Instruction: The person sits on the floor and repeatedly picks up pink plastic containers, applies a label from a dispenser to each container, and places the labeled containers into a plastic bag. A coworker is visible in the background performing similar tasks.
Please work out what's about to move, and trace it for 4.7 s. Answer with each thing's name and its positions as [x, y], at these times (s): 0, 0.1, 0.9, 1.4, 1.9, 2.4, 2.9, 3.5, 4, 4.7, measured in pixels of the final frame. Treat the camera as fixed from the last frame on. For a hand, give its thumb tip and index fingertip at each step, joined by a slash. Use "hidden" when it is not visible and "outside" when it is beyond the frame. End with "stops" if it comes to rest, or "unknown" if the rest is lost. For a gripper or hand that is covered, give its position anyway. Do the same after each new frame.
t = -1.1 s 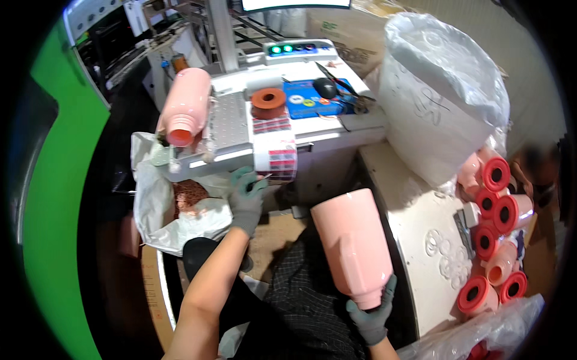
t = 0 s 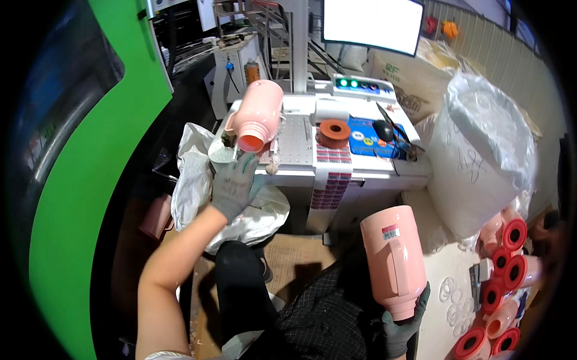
pink plastic jug with handle: [394, 259] [388, 241] [255, 109] [254, 114] stops
pink plastic jug with handle: [258, 113] [248, 114] [253, 309] [310, 319] [320, 319] [317, 312] [318, 283] [323, 294] [351, 300] [529, 256]
red round base cap: hidden hidden hidden hidden hidden hidden [436, 300] [387, 297] [410, 284] [512, 259]
small label sticker: [390, 232] [381, 209] hidden hidden hidden hidden hidden hidden hidden hidden
left hand: [258, 178]/[255, 161] [238, 162]/[238, 150] [279, 323]/[285, 320] [280, 311]/[286, 280] [296, 290]/[305, 265] [295, 270]/[299, 258] [275, 271]/[271, 257] [281, 283]/[275, 282] [277, 287]/[278, 280] [300, 299]/[302, 284]
right hand: [387, 311]/[427, 285] [383, 298]/[425, 267] [251, 149]/[235, 124] [275, 216]/[287, 183] unknown

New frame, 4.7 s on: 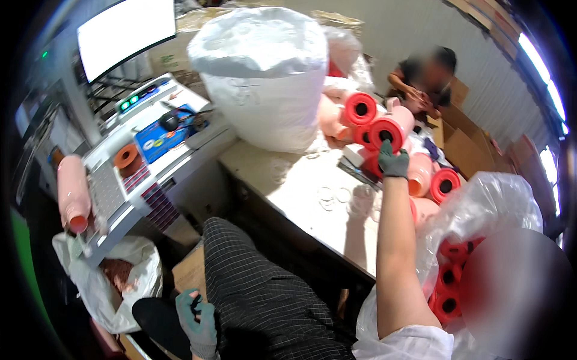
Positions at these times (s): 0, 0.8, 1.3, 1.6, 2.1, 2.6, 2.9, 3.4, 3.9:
pink plastic jug with handle: [99, 334] [99, 334] [101, 330] [109, 339] [159, 313] [197, 324] [197, 324] [183, 324] [164, 341]
red round base cap: [386, 136] hidden hidden hidden hidden [386, 147] [386, 147] hidden hidden
small pink plastic scrap: hidden hidden hidden hidden hidden hidden hidden [247, 303] [136, 259]
left hand: [207, 307]/[197, 296] [118, 345]/[127, 356] [112, 339]/[123, 347] [116, 344]/[120, 340] [196, 340]/[175, 327] [267, 317]/[241, 286] [274, 313]/[261, 280] [249, 314]/[228, 280] [238, 332]/[207, 314]
right hand: [402, 139]/[398, 134] [258, 229]/[259, 217] [244, 232]/[249, 220] [248, 236]/[250, 219] [203, 247]/[191, 234] [264, 308]/[260, 292] [268, 314]/[266, 308] [241, 306]/[244, 305] [151, 261]/[145, 243]

